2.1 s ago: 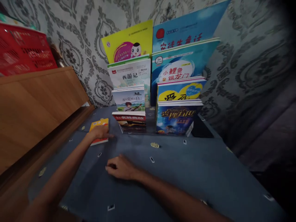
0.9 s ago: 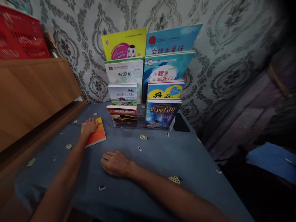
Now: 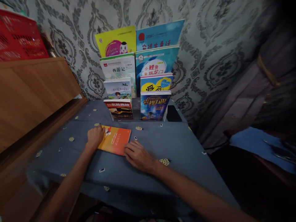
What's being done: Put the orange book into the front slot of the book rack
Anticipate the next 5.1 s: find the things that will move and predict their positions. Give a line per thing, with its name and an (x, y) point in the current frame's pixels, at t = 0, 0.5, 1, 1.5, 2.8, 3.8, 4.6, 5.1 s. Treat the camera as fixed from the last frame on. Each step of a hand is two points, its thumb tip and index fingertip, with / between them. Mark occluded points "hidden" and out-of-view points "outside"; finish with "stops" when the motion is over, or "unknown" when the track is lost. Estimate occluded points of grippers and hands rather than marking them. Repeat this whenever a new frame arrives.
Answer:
orange book: (113, 140) (129, 143) (141, 145) (143, 144) (155, 144) (153, 136) (149, 141) (149, 140)
left hand: (104, 128)/(100, 130) (113, 132)/(112, 133) (119, 135)/(122, 134) (121, 135)/(124, 133) (149, 145)/(151, 138) (162, 154)/(164, 137) (142, 167)/(152, 155) (126, 141)/(134, 139)
right hand: (124, 153)/(124, 155) (125, 153)/(125, 155) (129, 151)/(126, 151) (129, 152)/(126, 149) (156, 142)/(151, 132) (164, 132)/(159, 127) (161, 137)/(155, 135) (163, 160)/(157, 159)

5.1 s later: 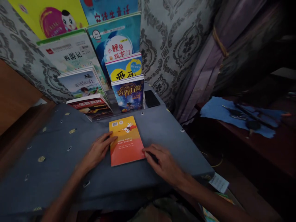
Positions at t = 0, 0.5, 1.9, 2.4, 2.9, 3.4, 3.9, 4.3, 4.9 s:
orange book: (126, 139) (127, 140) (125, 138) (116, 137) (113, 135) (113, 135) (114, 134) (114, 134) (114, 136)
left hand: (108, 143)/(116, 137) (115, 129)/(116, 123) (140, 165)/(146, 157) (127, 167)/(127, 163) (128, 138)/(124, 131) (128, 133)/(124, 128) (128, 132)/(123, 131) (127, 131)/(123, 131) (123, 134)/(119, 130)
right hand: (147, 152)/(142, 153) (118, 131)/(113, 127) (128, 126)/(124, 121) (131, 121)/(127, 121) (136, 116)/(131, 117) (135, 116)/(131, 119) (135, 116)/(131, 119) (137, 113)/(132, 114) (131, 122)/(129, 125)

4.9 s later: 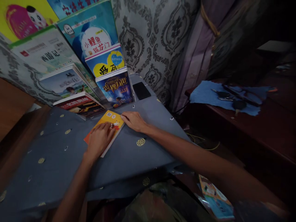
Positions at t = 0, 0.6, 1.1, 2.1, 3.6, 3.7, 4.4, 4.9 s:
orange book: (105, 132) (104, 132) (109, 127) (108, 127) (110, 129) (110, 130) (112, 139) (113, 139)
left hand: (114, 129)/(111, 125) (111, 130)/(106, 124) (115, 128)/(109, 126) (111, 139)/(115, 134) (98, 124)/(100, 119) (96, 126)/(99, 120) (102, 127)/(103, 121) (103, 128)/(108, 119)
right hand: (121, 116)/(120, 119) (121, 115)/(120, 119) (116, 115)/(114, 117) (113, 123)/(112, 118) (114, 125)/(111, 117) (114, 126)/(111, 118) (114, 136)/(111, 126) (111, 128)/(108, 121)

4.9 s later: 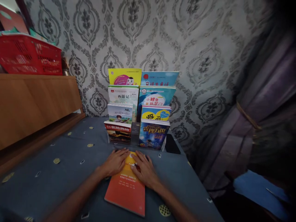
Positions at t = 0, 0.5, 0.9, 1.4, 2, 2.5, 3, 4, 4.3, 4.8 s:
orange book: (128, 181) (129, 177) (129, 178) (129, 178) (129, 192) (130, 216) (126, 218) (135, 164) (137, 171) (117, 144)
left hand: (124, 161)/(131, 154) (126, 161)/(132, 153) (127, 162)/(132, 153) (124, 160)/(130, 155) (121, 176)/(129, 169) (118, 197)/(128, 187) (115, 181)/(122, 181) (112, 150)/(120, 152) (119, 173)/(123, 167) (106, 148)/(108, 144)
right hand: (132, 166)/(131, 156) (132, 165)/(131, 155) (132, 165)/(130, 155) (136, 180)/(132, 167) (140, 209)/(132, 195) outside outside/(137, 207) (156, 150)/(147, 157) (146, 179)/(142, 174) (129, 150)/(126, 147)

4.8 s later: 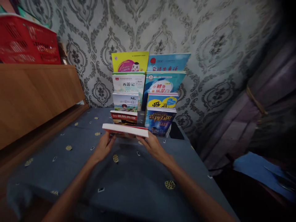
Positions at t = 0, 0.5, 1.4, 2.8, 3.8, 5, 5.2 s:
orange book: (125, 131) (125, 115) (126, 117) (126, 119) stops
left hand: (116, 135)/(116, 132) (117, 116)/(117, 112) (117, 118)/(115, 111) (116, 115)/(113, 104) (116, 115)/(116, 108) (115, 117)/(117, 114) (115, 117)/(117, 114)
right hand: (138, 136)/(134, 134) (135, 119)/(132, 116) (135, 120)/(135, 120) (134, 116)/(135, 108) (134, 118)/(135, 110) (134, 125)/(133, 122) (134, 126)/(134, 123)

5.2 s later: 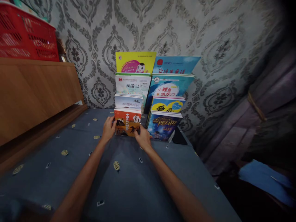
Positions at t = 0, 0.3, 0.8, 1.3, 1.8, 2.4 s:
right hand: (136, 131)/(136, 127) (136, 132)/(137, 128) (135, 131)/(136, 127) (133, 126)/(137, 117) stops

